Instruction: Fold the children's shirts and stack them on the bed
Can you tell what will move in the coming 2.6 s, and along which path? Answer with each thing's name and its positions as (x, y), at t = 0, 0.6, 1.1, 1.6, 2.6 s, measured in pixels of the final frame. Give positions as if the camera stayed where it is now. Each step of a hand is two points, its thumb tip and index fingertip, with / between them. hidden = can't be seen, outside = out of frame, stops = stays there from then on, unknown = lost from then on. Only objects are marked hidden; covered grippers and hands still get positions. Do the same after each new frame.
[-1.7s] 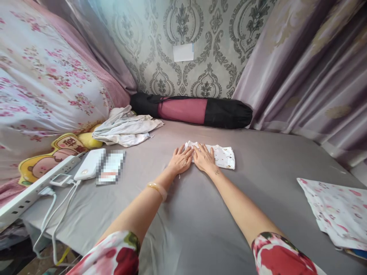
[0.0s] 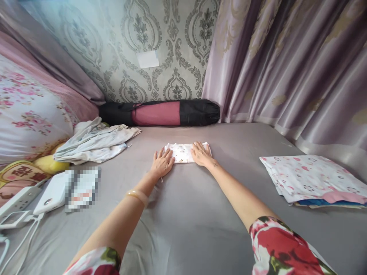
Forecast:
small white patterned children's shirt: (188, 153) (187, 152) (187, 153) (188, 151) (189, 164)
left hand: (174, 158)/(174, 152) (172, 148)/(172, 148) (172, 151)/(172, 146) (171, 147)/(172, 143) (163, 173)/(174, 170)
right hand: (192, 150)/(192, 144) (201, 148)/(200, 148) (203, 150)/(202, 146) (203, 147)/(202, 143) (218, 171)/(204, 168)

